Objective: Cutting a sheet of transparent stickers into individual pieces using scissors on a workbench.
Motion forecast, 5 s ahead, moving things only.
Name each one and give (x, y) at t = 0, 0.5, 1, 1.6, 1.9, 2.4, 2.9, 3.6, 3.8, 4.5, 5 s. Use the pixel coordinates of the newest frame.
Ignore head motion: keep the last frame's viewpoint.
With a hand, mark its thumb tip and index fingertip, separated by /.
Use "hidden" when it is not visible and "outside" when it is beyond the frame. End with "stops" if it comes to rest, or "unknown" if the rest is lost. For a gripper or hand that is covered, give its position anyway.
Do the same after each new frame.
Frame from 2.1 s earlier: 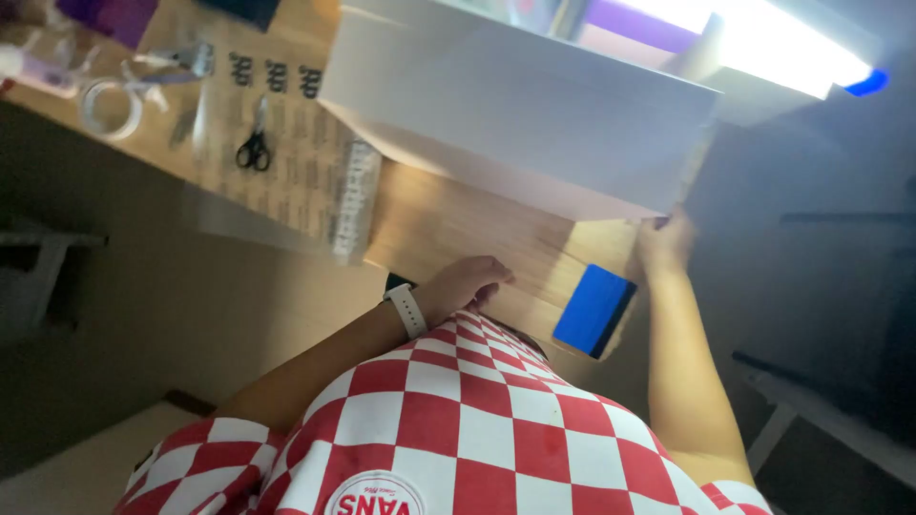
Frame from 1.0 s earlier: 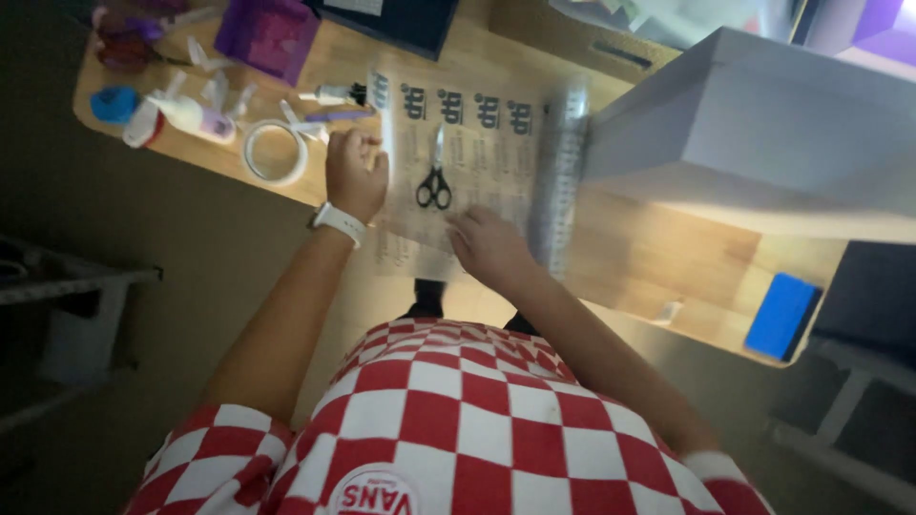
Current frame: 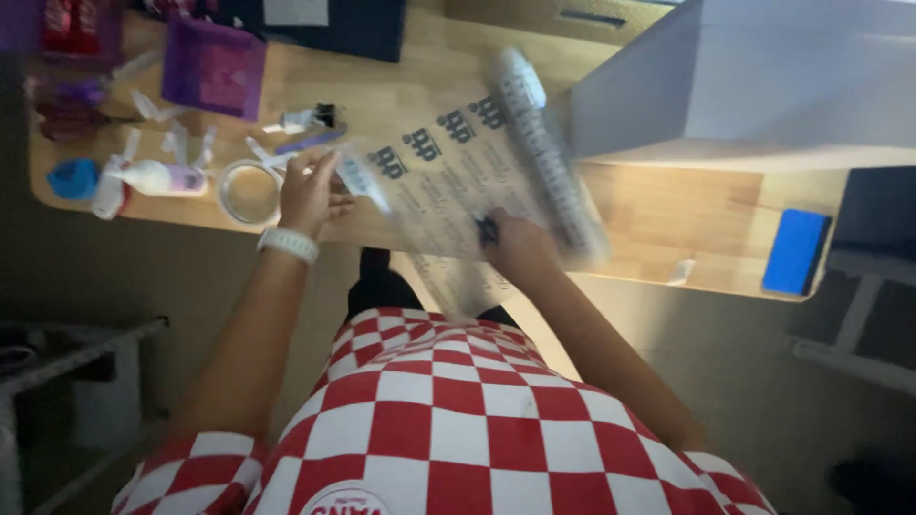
black-handled scissors: (487, 229) (380, 281) (356, 264) (349, 269) (369, 274) (394, 237) (383, 232) (369, 235) (371, 235) (381, 219) (371, 207)
roll of transparent stickers: (547, 154) (544, 160) (527, 176) (522, 173) (508, 169) (498, 150) (492, 137) (483, 125) (481, 122) (465, 115) (436, 98)
transparent printed sticker sheet: (451, 193) (471, 210) (466, 217) (469, 216) (459, 206) (446, 197) (436, 186) stops
left hand: (338, 149)/(321, 154) (365, 210)/(364, 183) (351, 227)/(348, 195) (352, 229)/(348, 199) (346, 214)/(340, 189) (335, 182)/(320, 173) (338, 186)/(329, 180) (333, 186)/(327, 191) (330, 186)/(325, 184) (335, 185)/(328, 181) (336, 170)/(329, 164)
right hand: (489, 245)/(491, 220) (370, 297)/(363, 296) (338, 260)/(333, 262) (325, 264)/(327, 268) (376, 285)/(361, 289) (400, 230)/(388, 244) (402, 228)/(377, 242) (380, 232)/(362, 243) (380, 233)/(362, 244) (395, 209)/(381, 224) (365, 210)/(366, 214)

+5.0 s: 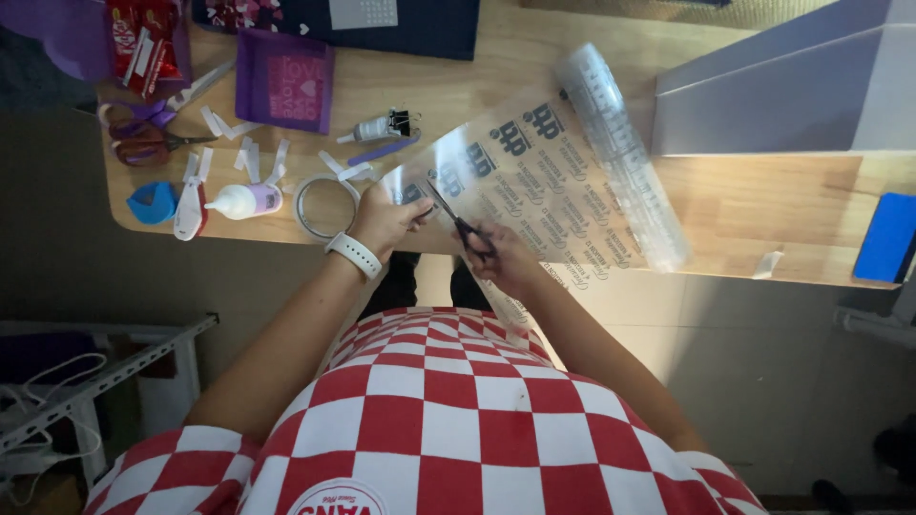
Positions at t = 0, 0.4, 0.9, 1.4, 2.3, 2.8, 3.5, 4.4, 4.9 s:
black-handled scissors: (461, 225) (455, 214) (475, 217) (750, 268) (660, 246) (584, 253) (689, 284) (566, 307) (569, 306)
roll of transparent stickers: (625, 157) (636, 152) (682, 156) (791, 231) (791, 231) (690, 226) (653, 199) (624, 164) (624, 164)
transparent printed sticker sheet: (522, 200) (522, 198) (529, 195) (533, 208) (514, 199) (422, 164) (460, 161) (448, 154) (448, 151)
small dti logo sticker: hidden hidden (401, 192) (510, 209) (724, 243) stops
left hand: (435, 195)/(425, 188) (438, 194)/(428, 182) (432, 210)/(415, 180) (497, 291)/(486, 277) (444, 238)/(449, 277) (278, 130)/(332, 105) (347, 155)/(340, 150) (560, 281)/(546, 253) (571, 274)/(551, 267)
right hand: (464, 233)/(461, 235) (453, 225)/(457, 221) (459, 224)/(464, 211) (709, 241)/(731, 249) (637, 253)/(668, 244) (558, 261)/(602, 249) (655, 276)/(674, 283) (547, 327)/(552, 297) (550, 313)/(554, 304)

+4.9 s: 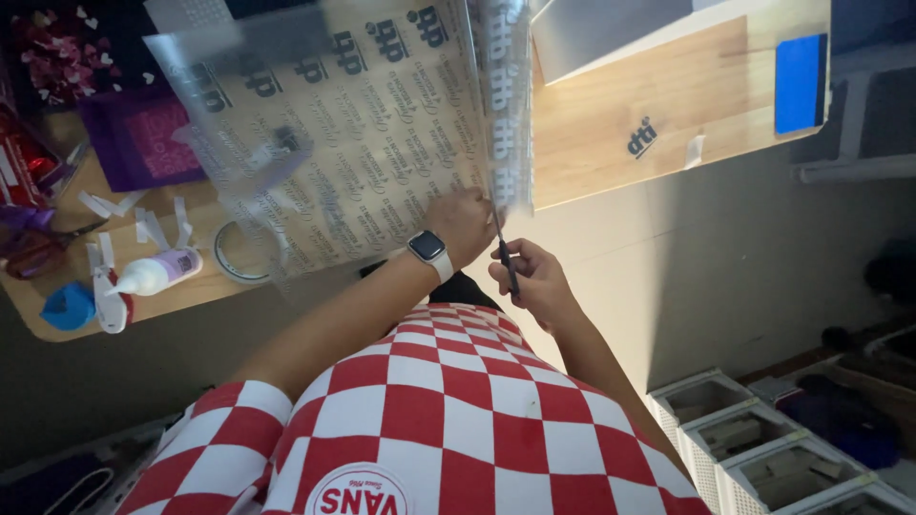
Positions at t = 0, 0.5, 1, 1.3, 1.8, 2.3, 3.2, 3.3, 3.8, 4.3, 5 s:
black-handled scissors: (505, 253) (501, 230) (496, 187) (488, 151) (473, 66) (511, 89) (448, 179) (500, 174) (577, 226) (571, 227) (530, 272)
transparent printed sticker sheet: (336, 143) (343, 139) (347, 143) (353, 153) (366, 165) (345, 170) (286, 47) (322, 119) (430, 142) (409, 126) (405, 117)
left hand: (503, 222)/(483, 222) (492, 232)/(484, 236) (493, 223)/(475, 230) (491, 243)/(484, 253) (490, 274)/(482, 273) (478, 257)/(453, 266) (262, 235)/(262, 204) (463, 276)/(473, 267) (512, 342)/(498, 331) (497, 233)/(496, 198) (511, 230)/(508, 201)
right hand: (488, 266)/(493, 257) (482, 239)/(492, 236) (476, 186)/(490, 188) (468, 153)/(486, 156) (457, 68)/(475, 62) (481, 97)/(505, 94) (422, 182)/(440, 160) (453, 229)/(482, 173) (535, 232)/(559, 214) (544, 221)/(545, 221) (514, 276)/(509, 273)

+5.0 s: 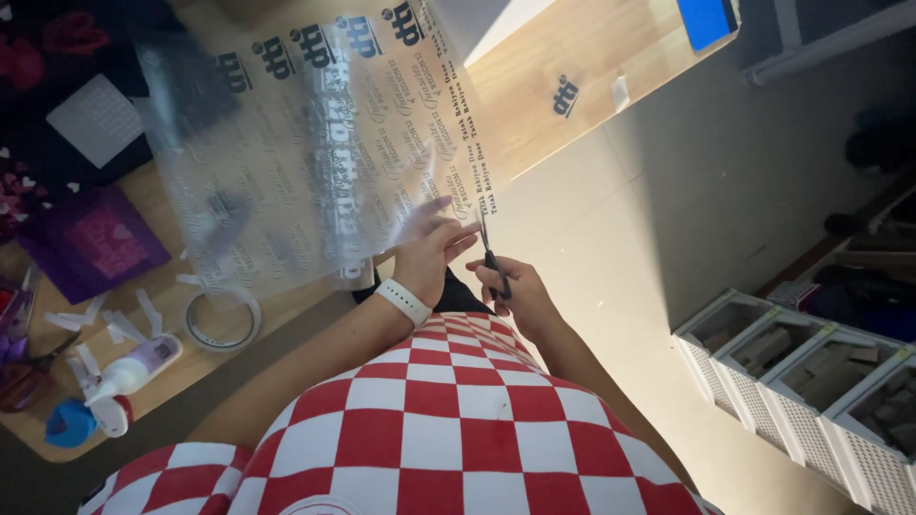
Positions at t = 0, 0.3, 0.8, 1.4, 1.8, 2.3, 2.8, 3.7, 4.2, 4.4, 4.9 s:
black-handled scissors: (491, 259) (486, 253) (484, 255) (476, 241) (473, 237) (468, 230) (470, 233) (444, 163) (429, 210) (446, 232) (448, 253)
transparent printed sticker sheet: (322, 150) (317, 146) (316, 152) (315, 158) (316, 162) (318, 163) (317, 161) (289, 165) (264, 183) (259, 192) (282, 198)
left hand: (459, 225)/(449, 198) (453, 226)/(443, 200) (451, 224)/(440, 200) (453, 233)/(444, 211) (452, 238)/(444, 215) (452, 242)/(444, 222) (447, 244)/(436, 215) (401, 293)/(400, 256) (383, 239)/(395, 246) (399, 262)/(393, 251) (407, 266)/(402, 261)
right hand: (475, 268)/(472, 266) (472, 262)/(469, 261) (465, 269)/(468, 267) (460, 247)/(470, 257) (456, 239)/(467, 250) (450, 233)/(463, 243) (451, 244)/(468, 253) (410, 183)/(432, 152) (392, 229)/(421, 204) (426, 256)/(430, 225) (448, 286)/(450, 270)

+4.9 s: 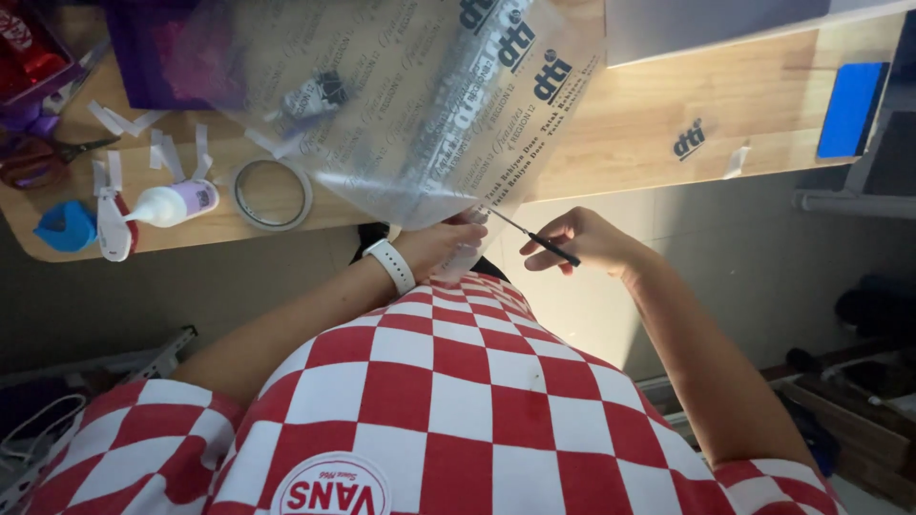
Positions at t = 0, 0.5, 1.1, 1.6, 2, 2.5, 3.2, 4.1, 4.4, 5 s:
black-handled scissors: (537, 239) (536, 242) (538, 242) (605, 241) (547, 148) (710, 89) (421, 134) (670, 207) (751, 216) outside
transparent printed sticker sheet: (401, 107) (400, 108) (412, 106) (417, 88) (404, 65) (479, 49) outside (432, 20) stops
small clear text sticker strip: hidden hidden hidden (507, 291) (504, 240) (507, 252) (513, 268) (644, 140) (857, 68) (841, 110)
left hand: (489, 231)/(481, 224) (493, 226)/(487, 223) (496, 231)/(491, 230) (500, 293)/(511, 288) (514, 237)/(524, 229) (454, 121)/(452, 117) (515, 277)/(523, 262) (656, 148)/(673, 90) (832, 100)/outside (876, 117)/(863, 70)
right hand: (526, 271)/(527, 255) (530, 275)/(526, 253) (535, 275)/(529, 252) (590, 271)/(585, 252) (516, 152)/(548, 134) (723, 80)/(772, 24) (463, 125)/(451, 106) (631, 241)/(636, 198) (716, 270)/(716, 224) outside

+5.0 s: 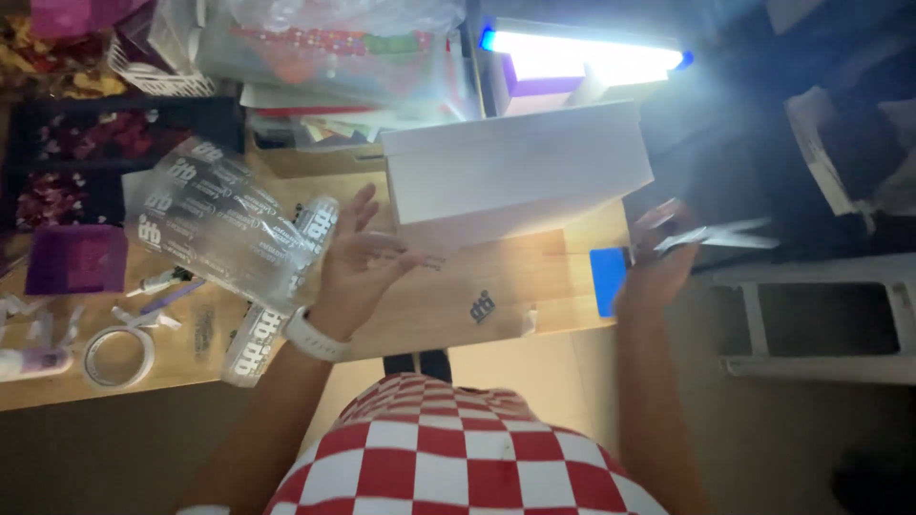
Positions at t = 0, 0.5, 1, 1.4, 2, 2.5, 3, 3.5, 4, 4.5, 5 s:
large white box: (515, 172) (396, 177) (394, 205) stops
black-handled scissors: (687, 240) (561, 231) (551, 274) (617, 264) (602, 252) (594, 251) (597, 252) (601, 268) (610, 256) (601, 251) (602, 250)
small clear text sticker strip: (401, 257) (317, 201) (518, 255) (573, 237) (555, 232) (547, 230) (549, 232) (536, 228) (542, 221) (542, 229) (550, 226)
left hand: (424, 260)/(407, 234) (336, 197)/(293, 166) (507, 237)/(503, 244) (578, 238)/(573, 239) (567, 224)/(553, 228) (561, 223)/(544, 229) (562, 226)/(545, 232) (551, 231)/(522, 219) (556, 228)/(550, 216) (558, 241)/(538, 220) (569, 239)/(546, 211)
right hand: (632, 220)/(640, 216) (533, 227)/(555, 211) (521, 290)/(530, 267) (602, 279)/(597, 275) (594, 265)/(589, 264) (587, 266)/(582, 263) (590, 269)/(585, 264) (606, 290)/(600, 280) (619, 269)/(612, 269) (605, 262)/(604, 263) (603, 262)/(605, 263)

